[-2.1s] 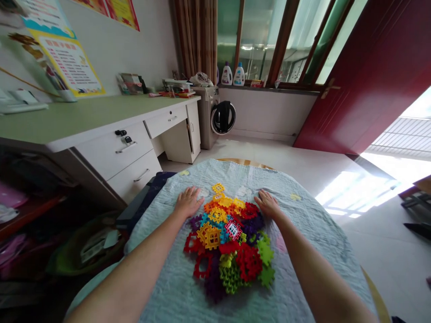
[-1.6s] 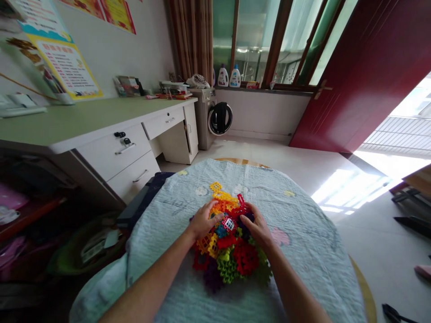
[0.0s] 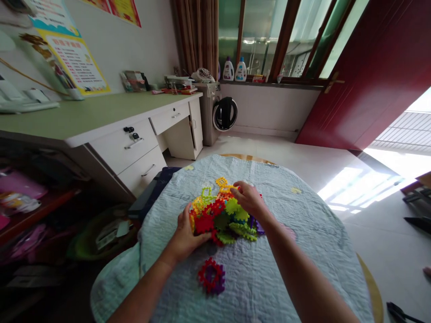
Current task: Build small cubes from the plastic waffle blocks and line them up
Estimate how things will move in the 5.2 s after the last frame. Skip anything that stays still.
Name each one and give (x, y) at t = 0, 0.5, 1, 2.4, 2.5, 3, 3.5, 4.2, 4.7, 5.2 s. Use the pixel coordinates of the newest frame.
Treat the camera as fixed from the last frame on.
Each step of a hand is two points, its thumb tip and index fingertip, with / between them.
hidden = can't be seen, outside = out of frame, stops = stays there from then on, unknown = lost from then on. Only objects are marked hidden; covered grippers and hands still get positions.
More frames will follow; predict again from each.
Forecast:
pile of colorful waffle blocks: (226, 218) (224, 231) (232, 242) (234, 258) (234, 260) (231, 253) (232, 250) (226, 263) (225, 258) (230, 263)
left hand: (209, 231)/(190, 203) (214, 252)/(204, 211) (227, 236)/(232, 211) (211, 302)/(215, 248) (208, 311)/(211, 250) (236, 290)/(228, 239) (218, 206)/(213, 196) (229, 212)/(231, 206) (204, 302)/(210, 237) (211, 220)/(203, 206)
right hand: (230, 190)/(232, 187) (224, 210)/(225, 195) (247, 246)/(238, 243) (275, 262)/(272, 246) (278, 256)/(280, 239) (243, 246)/(249, 222) (258, 219)/(257, 213) (226, 237)/(225, 213) (241, 291)/(242, 235) (240, 218)/(237, 213)

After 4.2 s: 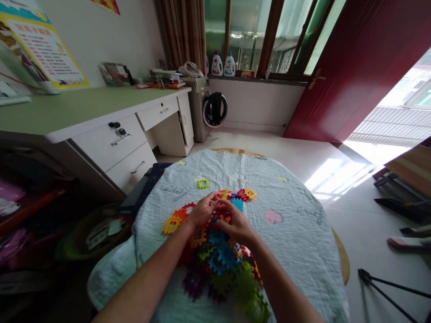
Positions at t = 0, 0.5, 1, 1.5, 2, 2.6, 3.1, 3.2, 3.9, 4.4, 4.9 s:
pile of colorful waffle blocks: (219, 244) (218, 241) (222, 244) (223, 240) (225, 248) (218, 234) (219, 241) stops
left hand: (221, 200)/(223, 195) (200, 280)/(203, 224) (204, 209)/(196, 197) (216, 186)/(210, 181) (230, 262)/(232, 218) (240, 255)/(240, 229) (191, 234)/(185, 218) (196, 235)/(190, 218) (200, 227)/(194, 212) (233, 192)/(230, 192) (201, 198)/(201, 195)
right hand: (219, 221)/(217, 200) (234, 267)/(234, 220) (231, 204)/(228, 201) (227, 196)/(228, 192) (253, 250)/(252, 220) (259, 222)/(260, 210) (253, 274)/(256, 235) (250, 257)/(255, 229) (249, 244)/(249, 228) (260, 236)/(259, 226) (255, 235)/(260, 225)

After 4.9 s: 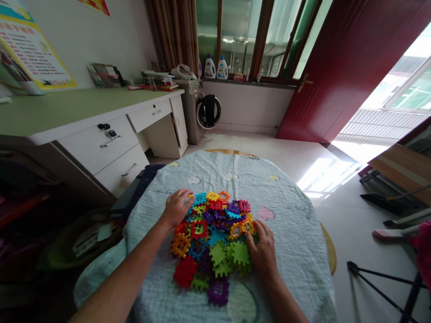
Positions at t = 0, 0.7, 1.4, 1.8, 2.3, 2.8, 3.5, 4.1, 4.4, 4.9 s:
yellow waffle block with white window: (248, 224) (255, 220) (255, 220) (256, 218) (261, 223) (263, 222) (267, 220) stops
solid green waffle block: hidden hidden (246, 270) (246, 270) (246, 270) (246, 270) (244, 271) (264, 236) (247, 233) (238, 233)
left hand: (194, 198)/(195, 195) (183, 204)/(184, 202) stops
right hand: (248, 232)/(253, 222) (238, 239)/(238, 228) (257, 222)/(257, 211) (258, 216)/(259, 215) (263, 218)/(256, 220) (265, 221)/(261, 214) (241, 286)/(241, 256) (257, 238)/(257, 231) (256, 246)/(251, 240) (249, 246)/(241, 243)

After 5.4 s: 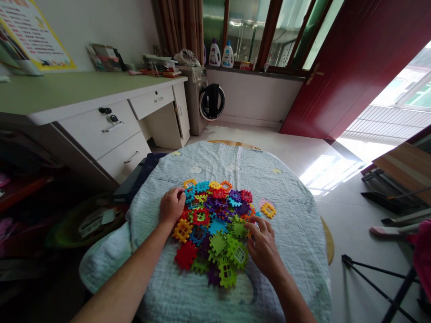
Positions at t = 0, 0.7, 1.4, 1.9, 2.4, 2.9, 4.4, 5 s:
yellow waffle block with white window: (268, 210) (268, 210) (270, 209) (269, 210) (267, 207) (280, 185) (278, 188) (278, 188)
solid green waffle block: (238, 229) (242, 213) (251, 214) stops
right hand: (254, 240)/(243, 229) (249, 222)/(248, 211) (275, 204)/(276, 203) (265, 211)/(272, 205) (265, 212)/(268, 207) (279, 194)/(277, 183) (246, 226)/(237, 224) (216, 229)/(211, 215)

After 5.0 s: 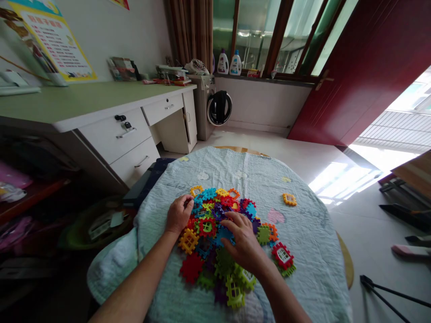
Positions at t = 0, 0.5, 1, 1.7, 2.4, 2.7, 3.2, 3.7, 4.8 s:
solid red waffle block: (192, 267) (192, 267) (192, 267) (192, 267) (192, 267) (189, 269) (195, 255) (197, 257) (262, 211)
right hand: (224, 240)/(219, 225) (235, 231)/(229, 224) (226, 237)/(224, 236) (252, 208)/(248, 193) (205, 254)/(201, 246) (188, 276)/(189, 266) (202, 263)/(196, 254) (201, 270)/(197, 251) (257, 213)/(261, 211)

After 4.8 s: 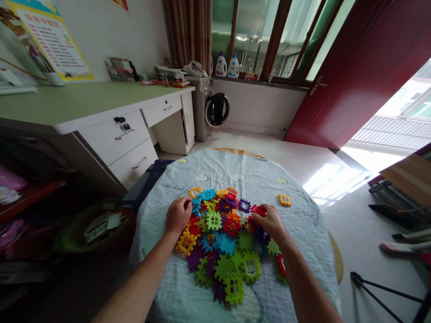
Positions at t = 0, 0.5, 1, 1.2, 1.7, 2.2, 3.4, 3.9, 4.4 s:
solid red waffle block: (259, 212) (261, 217) (267, 218) (258, 221) (257, 220) (267, 200) (270, 195) stops
right hand: (253, 213)/(257, 211) (258, 222)/(260, 215) (266, 225)/(261, 211) (262, 230)/(251, 215) (259, 227)/(255, 216) (266, 209)/(266, 198) (271, 202)/(267, 193) (269, 201)/(267, 192) (284, 201)/(282, 198)

